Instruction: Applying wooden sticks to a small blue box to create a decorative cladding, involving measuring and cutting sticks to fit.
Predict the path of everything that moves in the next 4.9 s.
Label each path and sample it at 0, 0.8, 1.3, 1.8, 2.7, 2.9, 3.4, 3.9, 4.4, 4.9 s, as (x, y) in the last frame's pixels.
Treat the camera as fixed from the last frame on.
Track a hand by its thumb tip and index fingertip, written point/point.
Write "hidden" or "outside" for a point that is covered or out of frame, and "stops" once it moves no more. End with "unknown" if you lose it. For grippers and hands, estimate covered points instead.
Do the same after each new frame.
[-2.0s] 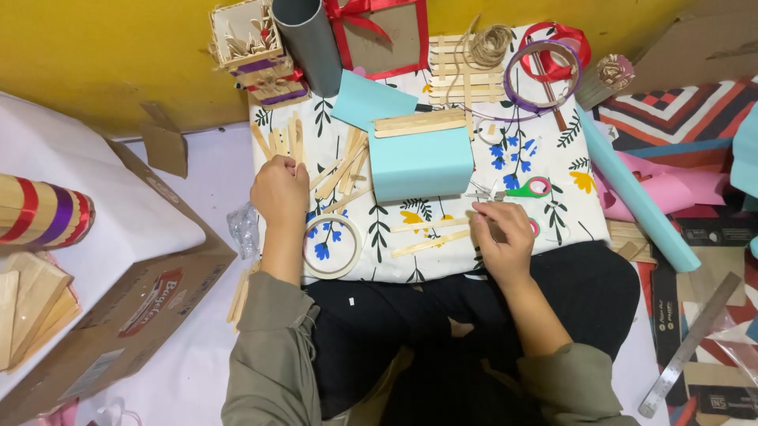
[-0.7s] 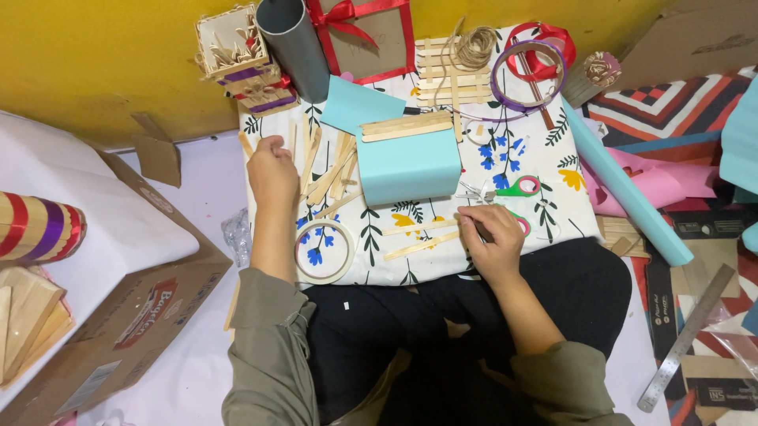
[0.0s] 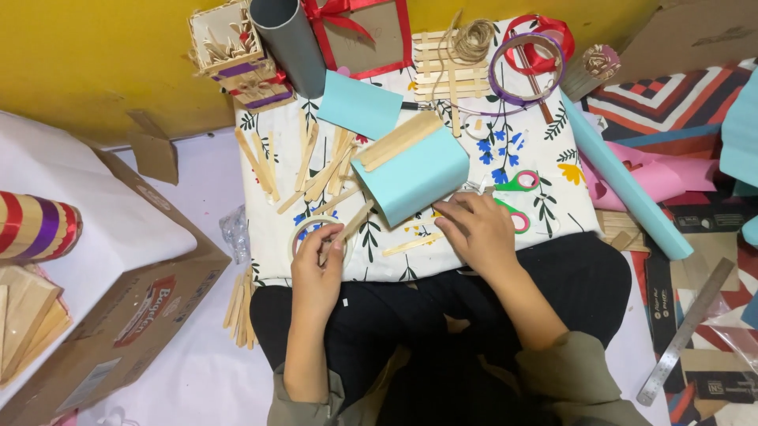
light blue box with stick cladding: (411, 168) (395, 158) stops
white tape roll: (314, 244) (314, 244) (314, 244) (314, 244) (326, 261) (321, 252) (327, 247) stops
bunch of wooden sticks: (258, 163) (258, 163) (258, 163) (258, 163) (258, 163) (258, 163) (251, 150) (239, 161) (409, 252) (409, 255)
wooden stick: (353, 224) (426, 214) (416, 210) stops
left hand: (338, 245)/(342, 229) (407, 222)/(408, 214) (425, 248)/(408, 216) (386, 262)/(379, 238) (356, 283)/(344, 266) (350, 276)/(350, 254) (267, 161)/(244, 159) (244, 167)/(235, 160) (412, 261)/(401, 246) (415, 266)/(404, 257)
right hand: (437, 218)/(434, 206) (452, 198)/(450, 176) (446, 221)/(438, 208) (450, 225)/(442, 208) (377, 282)/(378, 278) (385, 268)/(381, 261) (397, 272)/(398, 258) (406, 271)/(416, 266) (408, 257)/(413, 245) (415, 255)/(414, 246)

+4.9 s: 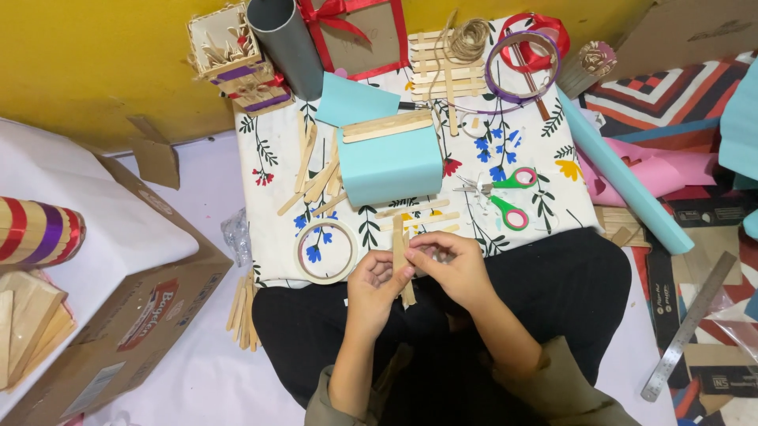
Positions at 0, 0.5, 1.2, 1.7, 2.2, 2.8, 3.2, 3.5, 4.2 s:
bunch of wooden sticks: (402, 257) (393, 264) (386, 270) (414, 274) (362, 261) (351, 247) (290, 197) (284, 216) (284, 216)
left hand: (413, 268)/(402, 260) (398, 269)/(396, 268) (382, 273)/(400, 268) (418, 281)/(420, 267) (367, 264)/(378, 257) (355, 255)/(368, 249) (284, 214)/(282, 203) (366, 241)/(361, 232) (378, 250)/(380, 239)
right hand: (412, 258)/(411, 248) (410, 252)/(406, 241) (544, 183)/(556, 180) (430, 265)/(432, 248) (465, 232)/(475, 224) (458, 245)/(466, 233) (459, 249)/(463, 239) stops

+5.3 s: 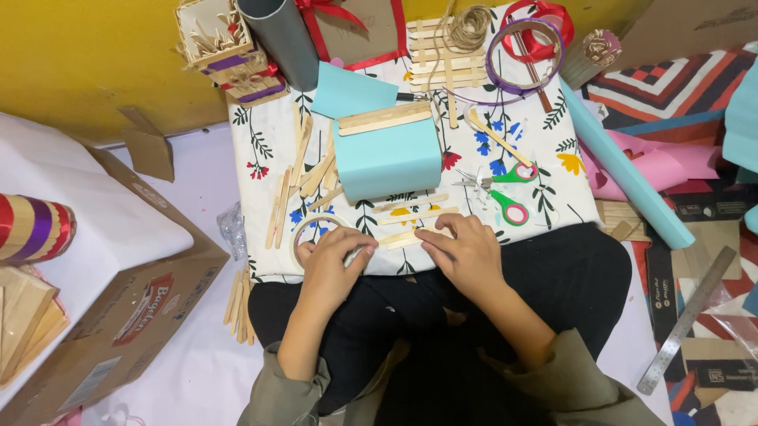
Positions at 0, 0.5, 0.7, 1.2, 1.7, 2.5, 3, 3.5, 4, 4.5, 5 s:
white tape roll: (319, 243) (318, 244) (310, 247) (409, 320) (418, 310) (418, 301) (419, 305) (417, 284) (424, 288) (424, 290) (406, 299)
green-handled scissors: (494, 187) (494, 187) (494, 187) (494, 187) (494, 187) (503, 191) (543, 179) (516, 277) (482, 319) (507, 276) (538, 194)
wooden stick: (409, 239) (407, 241) (410, 240) (428, 236) stops
left hand: (370, 249)/(378, 246) (343, 270)/(351, 234) (323, 271)/(293, 230) (412, 353)/(408, 285) (421, 330)/(430, 314) (410, 311)/(419, 295) (419, 316)/(423, 289) (425, 307)/(410, 267) (451, 306)/(420, 254) (451, 313)/(420, 264) (415, 303)/(413, 276)
right hand: (423, 242)/(420, 237) (422, 240)/(422, 236) (432, 235)/(427, 230) (421, 301)/(420, 295) (436, 299)/(435, 296) (524, 213)/(522, 189) (557, 205)/(555, 149) (578, 313)/(502, 304) (527, 376)/(471, 339) (459, 308)/(475, 281) (514, 196)/(533, 184)

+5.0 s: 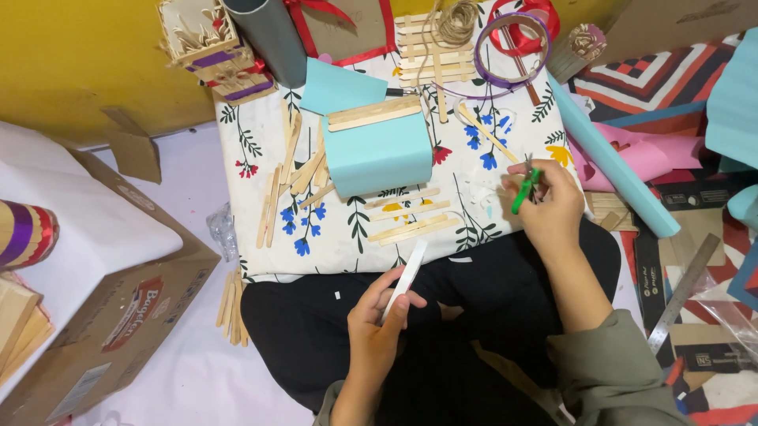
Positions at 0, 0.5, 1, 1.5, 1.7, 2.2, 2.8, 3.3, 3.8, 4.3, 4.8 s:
white tape roll: (398, 292) (392, 289) (399, 294) (401, 293) (399, 289) (303, 239) stops
green-handled scissors: (526, 183) (469, 286) (445, 309) (446, 308) (460, 296) (449, 278) (439, 290) (469, 270) (429, 312) (428, 311) (425, 307)
white tape strip: hidden hidden (442, 275) (425, 275) (452, 265) (427, 255) (416, 290) (409, 271) stops
left hand: (407, 296)/(404, 269) (401, 292)/(407, 278) (417, 292)/(423, 287) (415, 294)/(421, 288) (412, 302)/(413, 287) (343, 250)/(320, 214) (420, 285)/(416, 285) (410, 287)/(406, 277) (412, 286)/(386, 256) (413, 289)/(392, 265) (411, 287)/(391, 265)
right hand: (502, 186)/(521, 173) (447, 333)/(448, 290) (431, 361)/(435, 323) (438, 361)/(436, 319) (438, 348)/(442, 301) (439, 305)/(450, 261) (441, 323)/(441, 266) (428, 304)/(434, 274) (413, 364)/(410, 321) (416, 362)/(411, 325) (411, 355)/(423, 334)

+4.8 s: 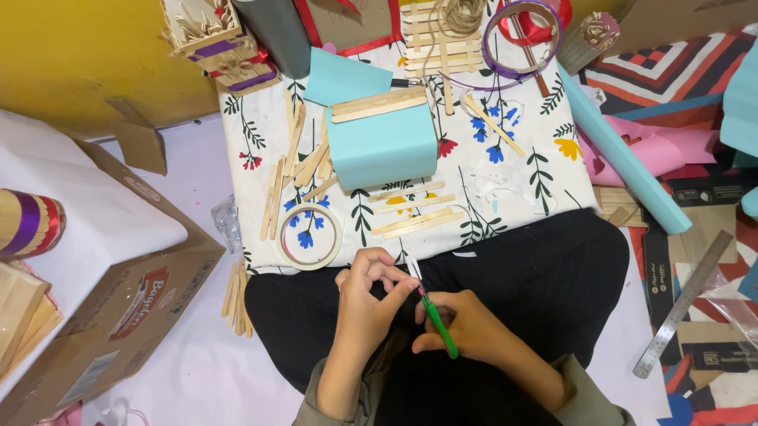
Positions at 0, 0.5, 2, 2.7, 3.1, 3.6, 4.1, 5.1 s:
green-handled scissors: (429, 304) (431, 304) (452, 267) (461, 268) (461, 273) (506, 181) (500, 171) (500, 171)
white tape strip: (413, 269) (416, 268) (422, 270) (433, 266) (428, 288) (427, 302) (424, 268) (413, 223)
white tape strip: hidden hidden (402, 281) (388, 239) (404, 326) (382, 351) (365, 253) hidden
left hand: (415, 284)/(395, 262) (416, 288)/(402, 262) (402, 289)/(405, 287) (416, 271)/(389, 236) (409, 282)/(408, 297) (395, 305)/(407, 315) (405, 290)/(408, 277) (397, 235)/(401, 214)
right hand: (414, 353)/(426, 331) (412, 362)/(419, 309) (468, 280)/(453, 236) (473, 289)/(464, 238) (460, 292)/(456, 232) (520, 215)/(526, 164) (444, 270)/(438, 260) (433, 232)/(435, 236)

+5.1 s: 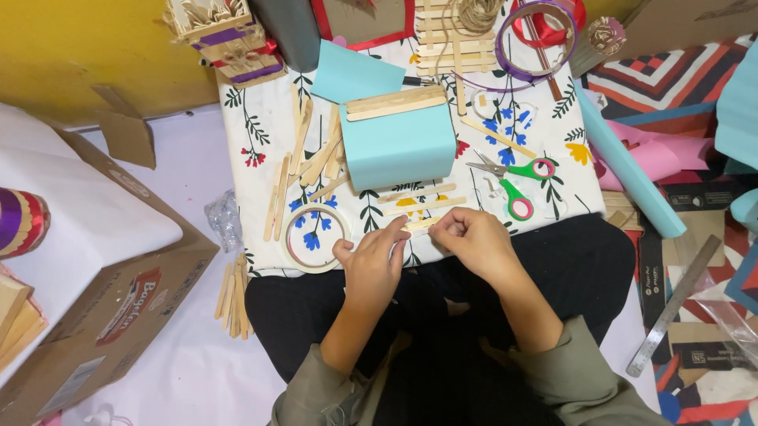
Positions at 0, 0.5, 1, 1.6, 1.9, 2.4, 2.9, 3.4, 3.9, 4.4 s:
white tape strip: (418, 225) (428, 221) (431, 221) (434, 219) (437, 217) (428, 219) (428, 219) hidden hidden hidden
white tape strip: hidden hidden hidden hidden hidden (394, 238) (420, 247) (414, 228) stops
left hand: (401, 237)/(406, 216) (400, 235)/(418, 219) (399, 236)/(421, 218) (398, 234)/(419, 218) (400, 238)/(424, 216) (403, 285)/(399, 241) (419, 282)/(422, 241) (388, 249)/(405, 226) (387, 247)/(408, 222) (389, 249)/(411, 225)
right hand: (437, 234)/(438, 238) (440, 235)/(441, 241) (443, 233)/(446, 239) (442, 229)/(462, 236) (440, 228)/(460, 233) (447, 225)/(441, 222) (438, 247)/(435, 247) (430, 224)/(432, 225) stops

